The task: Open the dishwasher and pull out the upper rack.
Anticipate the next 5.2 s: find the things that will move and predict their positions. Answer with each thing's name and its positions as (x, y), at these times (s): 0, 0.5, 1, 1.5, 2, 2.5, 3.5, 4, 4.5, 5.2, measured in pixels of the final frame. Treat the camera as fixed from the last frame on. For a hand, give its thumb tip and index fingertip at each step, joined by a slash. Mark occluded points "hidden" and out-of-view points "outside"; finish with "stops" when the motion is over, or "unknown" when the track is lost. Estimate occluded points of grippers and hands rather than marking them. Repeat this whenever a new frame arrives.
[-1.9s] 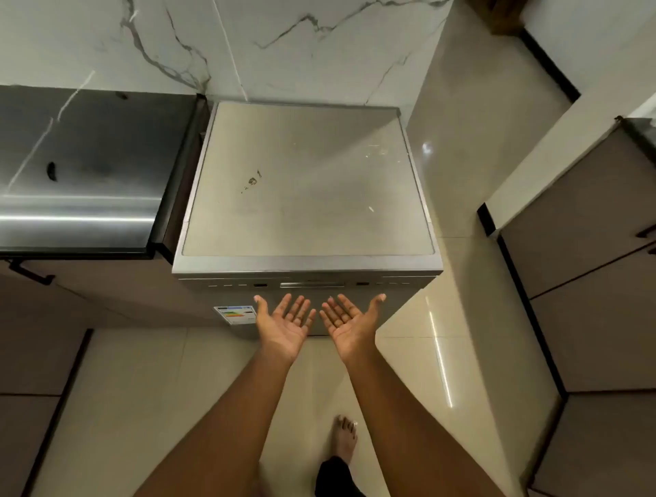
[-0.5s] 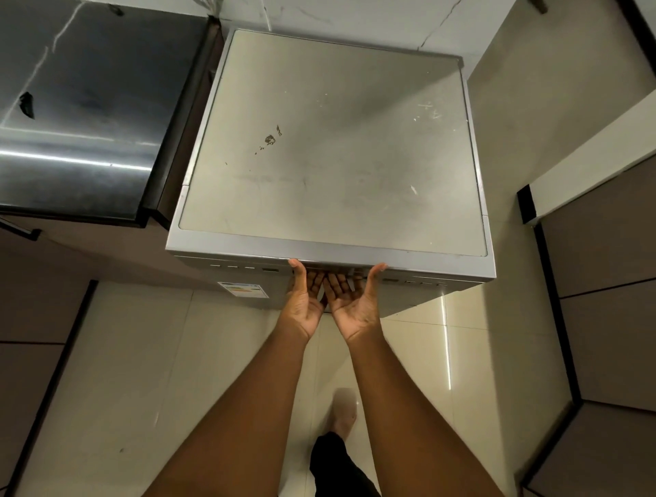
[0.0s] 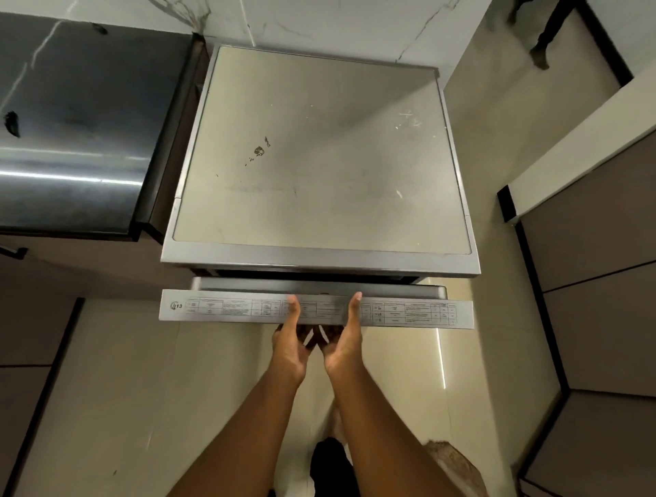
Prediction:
silver dishwasher door: (318, 302) (317, 342) (313, 356) (308, 374) (307, 389) (310, 383) (309, 383) (307, 394) stops
left hand: (300, 300)/(309, 308) (278, 384)/(282, 398) (243, 440)/(251, 388) (262, 490)/(255, 445) outside outside outside outside/(273, 496) (249, 436)/(244, 392) (293, 308)/(290, 274)
right hand: (352, 296)/(337, 302) (334, 361)/(329, 369) (363, 424)/(370, 410) (356, 496)/(354, 449) outside outside outside outside/(321, 488) (291, 430)/(308, 386) (323, 309)/(337, 275)

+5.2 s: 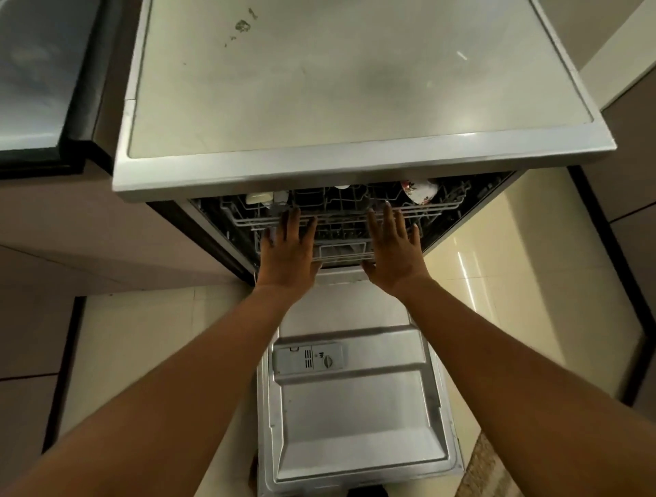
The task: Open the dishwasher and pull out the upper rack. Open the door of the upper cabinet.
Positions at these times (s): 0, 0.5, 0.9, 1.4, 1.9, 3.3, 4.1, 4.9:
grey wire upper rack: (343, 203) (345, 209) (350, 220) (352, 262) (358, 332) outside hidden hidden
left hand: (320, 260)/(310, 214) (330, 277)/(315, 223) (330, 336)/(317, 277) (347, 392)/(325, 338) outside/(330, 436) outside unknown
right hand: (362, 256)/(374, 207) (361, 267)/(374, 211) (369, 331)/(383, 267) (380, 393)/(395, 330) outside/(405, 427) outside unknown

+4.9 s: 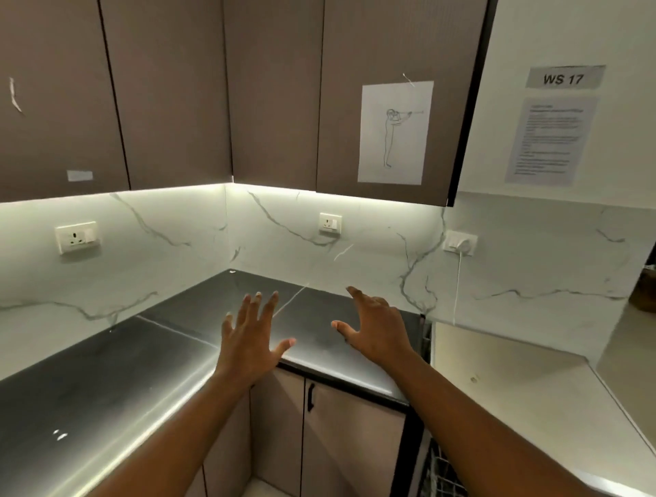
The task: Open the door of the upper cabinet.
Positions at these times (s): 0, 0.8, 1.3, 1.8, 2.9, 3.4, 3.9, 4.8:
brown cabinet door with paper drawing: (400, 102) (400, 102) (400, 102) (385, 112) (362, 122) (384, 115) (446, 107) (489, 92)
left hand: (294, 337)/(272, 290) (248, 263)/(233, 237) (288, 214)/(276, 205) (314, 192)/(312, 195) (305, 192)/(313, 192) (332, 210)/(345, 206) (423, 228)/(431, 208) (488, 244)/(487, 212)
right hand: (332, 320)/(350, 284) (290, 230)/(301, 218) (320, 202)/(325, 187) (331, 201)/(328, 176) (323, 213)/(323, 187) (338, 204)/(362, 190) (429, 227)/(441, 213) (499, 234)/(505, 224)

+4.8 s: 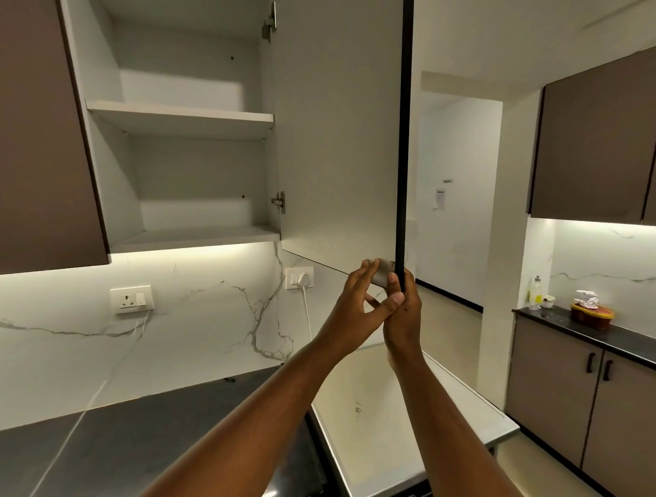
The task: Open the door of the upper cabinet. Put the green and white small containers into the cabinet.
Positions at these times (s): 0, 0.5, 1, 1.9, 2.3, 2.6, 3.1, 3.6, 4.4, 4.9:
brown cabinet door with paper drawing: (343, 133) (341, 135) (359, 172) stops
left hand: (399, 294)/(376, 257) (411, 293)/(388, 256) (379, 356)/(360, 326) outside outside outside outside outside outside outside/(257, 485)
right hand: (394, 277)/(389, 264) (404, 273)/(397, 263) (398, 330)/(408, 322) outside outside outside outside outside outside outside

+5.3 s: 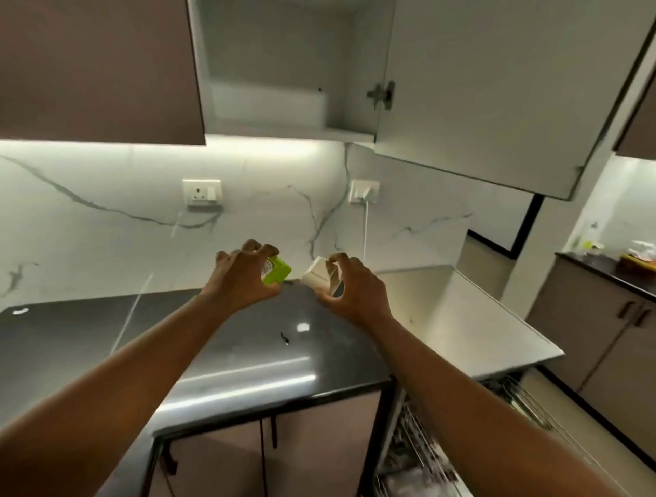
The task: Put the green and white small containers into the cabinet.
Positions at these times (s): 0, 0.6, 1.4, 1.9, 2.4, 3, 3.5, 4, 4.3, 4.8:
small green square container: (275, 270) (277, 112) (308, 124) stops
small white square container: (320, 275) (327, 108) (328, 124) stops
left hand: (280, 287)/(276, 250) (283, 126)/(277, 91) (306, 122)/(311, 116) (308, 123)/(307, 120) (308, 118)/(312, 114) (312, 123)/(308, 121) (310, 122)/(306, 123) (309, 113)/(307, 98) (303, 117)/(296, 103) (327, 140)/(317, 121)
right hand: (316, 295)/(330, 264) (325, 122)/(337, 99) (330, 127)/(334, 119) (330, 129)/(334, 126) (339, 114)/(333, 113) (330, 121)/(334, 123) (326, 121)/(334, 125) (340, 104)/(329, 95) (330, 113)/(326, 105) (337, 120)/(341, 113)

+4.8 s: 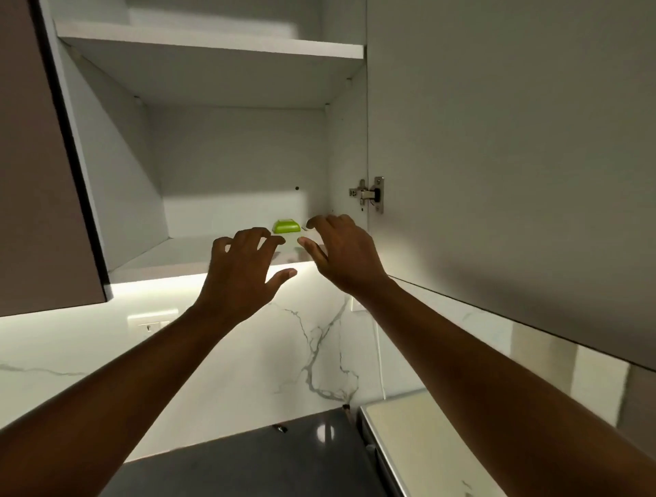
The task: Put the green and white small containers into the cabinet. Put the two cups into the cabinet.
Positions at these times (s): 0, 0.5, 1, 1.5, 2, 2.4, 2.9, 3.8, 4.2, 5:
left hand: (292, 268)/(276, 241) outside/(345, 441) outside unknown
right hand: (303, 238)/(311, 225) (380, 458)/(391, 432) outside unknown

